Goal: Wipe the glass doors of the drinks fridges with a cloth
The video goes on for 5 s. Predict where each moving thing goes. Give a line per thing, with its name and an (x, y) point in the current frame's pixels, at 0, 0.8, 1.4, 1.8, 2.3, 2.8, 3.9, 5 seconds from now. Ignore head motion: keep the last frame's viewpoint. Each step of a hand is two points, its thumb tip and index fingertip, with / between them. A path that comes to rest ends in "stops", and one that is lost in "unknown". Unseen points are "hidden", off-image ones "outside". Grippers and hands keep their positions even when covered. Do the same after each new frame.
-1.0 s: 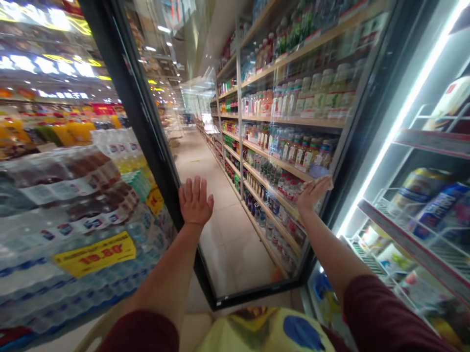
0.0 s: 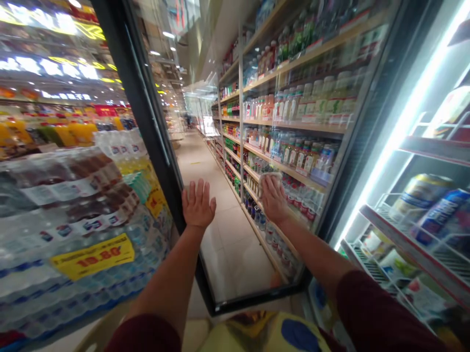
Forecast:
small pale cleaning cloth: (270, 180) (245, 200) (250, 184) (242, 199) (264, 188) (289, 176) (327, 191) (289, 170)
right hand: (263, 195)/(259, 180) (252, 207)/(238, 199) (252, 201)/(239, 191) (249, 209)/(234, 202) (264, 204)/(254, 193) (281, 195)/(280, 179) (318, 188)/(332, 178) (277, 188)/(280, 170)

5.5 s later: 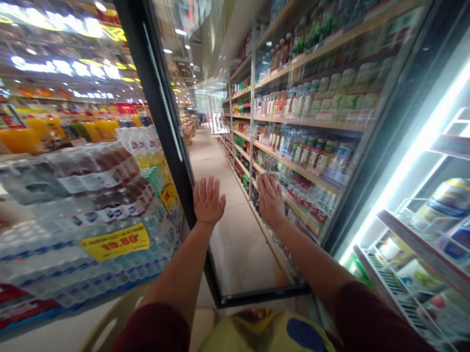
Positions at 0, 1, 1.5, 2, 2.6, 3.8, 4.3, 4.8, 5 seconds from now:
small pale cleaning cloth: (267, 180) (255, 179) (241, 193) (259, 199) (312, 183) (278, 159) (254, 166) (241, 157) (256, 123)
right hand: (263, 201)/(257, 186) (254, 194)/(247, 180) (247, 203)/(235, 191) (263, 206)/(252, 196) (300, 197)/(303, 180) (278, 171)/(276, 152) (253, 176)/(245, 160) (240, 169)/(230, 153) (247, 148)/(244, 128)

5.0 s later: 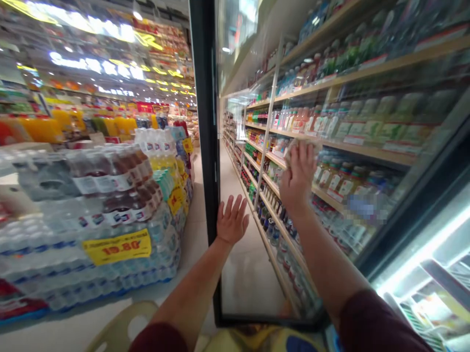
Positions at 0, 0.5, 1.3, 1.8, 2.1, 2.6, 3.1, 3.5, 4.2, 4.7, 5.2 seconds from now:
small pale cleaning cloth: (303, 149) (290, 156) (317, 158) (333, 168) (320, 187) (359, 191) (364, 199) (356, 218) (370, 234) (349, 222) (343, 219)
right hand: (286, 175)/(286, 152) (278, 179)/(275, 158) (297, 183)/(299, 160) (314, 191)/(316, 168) (309, 206)/(305, 187) (339, 209)/(341, 188) (347, 217)/(353, 197) (345, 230)/(351, 212) (361, 237)/(377, 225) (339, 233)/(351, 216) (333, 232)/(341, 213)

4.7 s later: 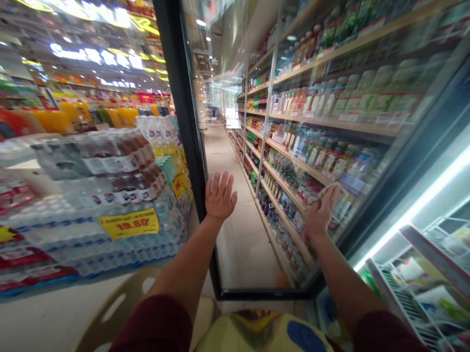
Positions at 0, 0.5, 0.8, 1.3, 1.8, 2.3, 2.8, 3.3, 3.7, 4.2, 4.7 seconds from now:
small pale cleaning cloth: (330, 193) (323, 189) (342, 182) (333, 172) (319, 172) (292, 178) (287, 181) (260, 182) (238, 184) (233, 186) (230, 187)
right hand: (319, 202)/(332, 187) (313, 201)/(322, 183) (326, 193)/(339, 177) (315, 188)/(324, 171) (304, 189)/(310, 170) (284, 193)/(285, 175) (283, 193)/(282, 176) (257, 193)/(253, 175) (248, 185)/(250, 163) (297, 178)/(305, 163) (298, 178)/(305, 163)

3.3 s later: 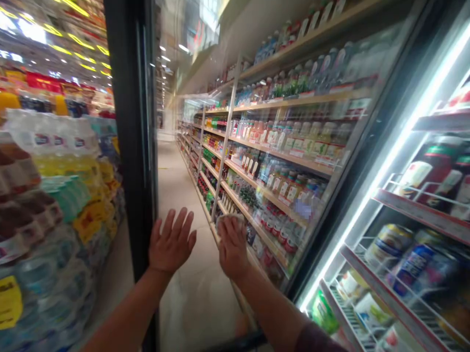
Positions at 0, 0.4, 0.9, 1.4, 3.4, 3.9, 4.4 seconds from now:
small pale cleaning cloth: (230, 224) (201, 230) (194, 231) (188, 231) (238, 166) (232, 157) (226, 148)
left hand: (195, 228)/(193, 214) (195, 226)/(199, 212) (194, 233)/(183, 213) (194, 228)/(188, 212) (238, 161)/(228, 159) unknown
right hand: (225, 238)/(222, 217) (215, 230)/(219, 204) (266, 213)/(272, 198) (267, 213)/(272, 198) (316, 193)/(307, 183) unknown

